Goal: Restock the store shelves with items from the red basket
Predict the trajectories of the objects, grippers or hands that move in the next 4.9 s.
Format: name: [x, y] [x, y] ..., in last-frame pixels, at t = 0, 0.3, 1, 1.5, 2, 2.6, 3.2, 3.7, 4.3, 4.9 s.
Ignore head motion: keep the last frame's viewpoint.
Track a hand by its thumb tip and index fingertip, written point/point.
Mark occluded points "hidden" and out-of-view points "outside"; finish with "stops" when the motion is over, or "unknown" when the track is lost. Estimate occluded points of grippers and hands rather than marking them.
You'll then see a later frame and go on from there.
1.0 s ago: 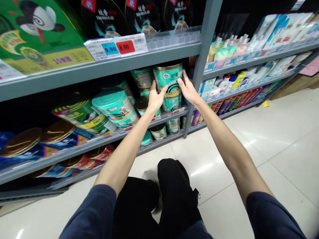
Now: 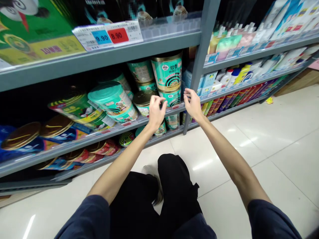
left hand: [167, 100]/[165, 98] [171, 107]/[172, 106] [172, 106]/[173, 109] [172, 106]/[173, 108] [172, 105]/[172, 107] [172, 107]/[172, 108] outside unknown
right hand: [183, 92]/[183, 87] [183, 103]/[183, 101] [184, 101]/[182, 103] [184, 101]/[183, 103] [180, 101]/[182, 102] unknown

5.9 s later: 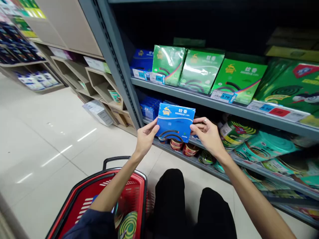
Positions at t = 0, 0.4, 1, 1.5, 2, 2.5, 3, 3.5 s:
blue mosquito coil box: [175, 122] [173, 119] [185, 130] [173, 137] [161, 111] [165, 113] stops
left hand: [161, 125]/[160, 119] [155, 120]/[157, 114] [158, 155]/[157, 151] [137, 160]/[138, 156] [144, 109]/[148, 104] [155, 112]/[157, 112] [161, 115]/[158, 104] [165, 121]/[161, 108]
right hand: [190, 125]/[193, 123] [185, 120]/[190, 118] [196, 131]/[194, 130] [181, 141]/[185, 136] [169, 114]/[176, 106] [172, 115]/[174, 115] [173, 113]/[176, 107] [176, 113]/[176, 109]

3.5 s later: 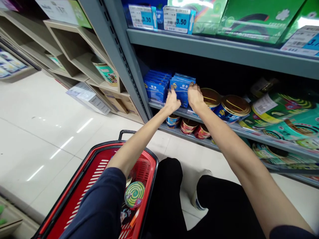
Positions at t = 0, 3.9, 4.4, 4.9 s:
left hand: [178, 103]/[171, 85] [183, 102]/[179, 103] [184, 101]/[179, 103] [185, 100]/[180, 103]

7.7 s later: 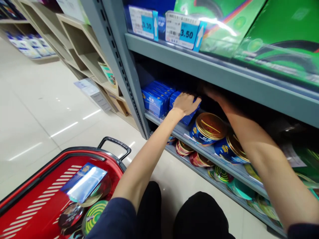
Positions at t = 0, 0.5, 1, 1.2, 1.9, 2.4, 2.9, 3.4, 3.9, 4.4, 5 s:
blue mosquito coil box: [85, 183] [85, 183] [85, 183] [85, 183] [85, 183] [56, 208] [116, 203] [181, 117] [179, 111] stops
left hand: [199, 97]/[197, 96] [179, 108]/[183, 106] [180, 119]/[179, 116] [179, 120]/[181, 119] [80, 194]/[76, 203] [57, 219]/[42, 232] outside/[95, 193] [153, 116]/[158, 105] [166, 115]/[166, 101] [173, 121]/[169, 105] [180, 132]/[179, 119]

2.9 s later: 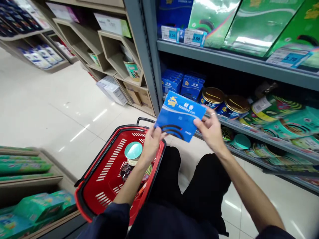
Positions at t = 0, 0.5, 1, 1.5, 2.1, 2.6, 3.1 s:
blue mosquito coil box: [180, 117] [195, 87] [189, 89] [188, 93] stops
left hand: [163, 126]/[164, 124] [179, 89]/[181, 82] [180, 93]/[178, 83] [185, 97]/[180, 86] [191, 105]/[189, 96] [198, 107]/[196, 95] [198, 108]/[195, 95]
right hand: [194, 119]/[197, 107] [205, 86]/[215, 72] [198, 91]/[199, 79] [194, 92]/[198, 84] [192, 72]/[195, 74] [190, 73]/[194, 80] [190, 75]/[194, 80]

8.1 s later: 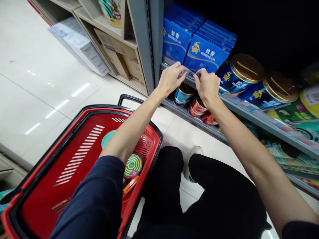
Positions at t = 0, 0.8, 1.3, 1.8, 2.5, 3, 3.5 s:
left hand: [186, 73]/[188, 72] [184, 86]/[193, 70] [182, 81]/[188, 68] [183, 83]/[189, 68] [183, 68]/[183, 65] [188, 66]/[186, 64] [178, 62]/[175, 64]
right hand: [194, 74]/[198, 73] [197, 82]/[196, 73] [198, 78]/[198, 74] [195, 76]/[195, 72] [198, 74]/[198, 74] [199, 75]/[198, 73] [198, 86]/[197, 82]

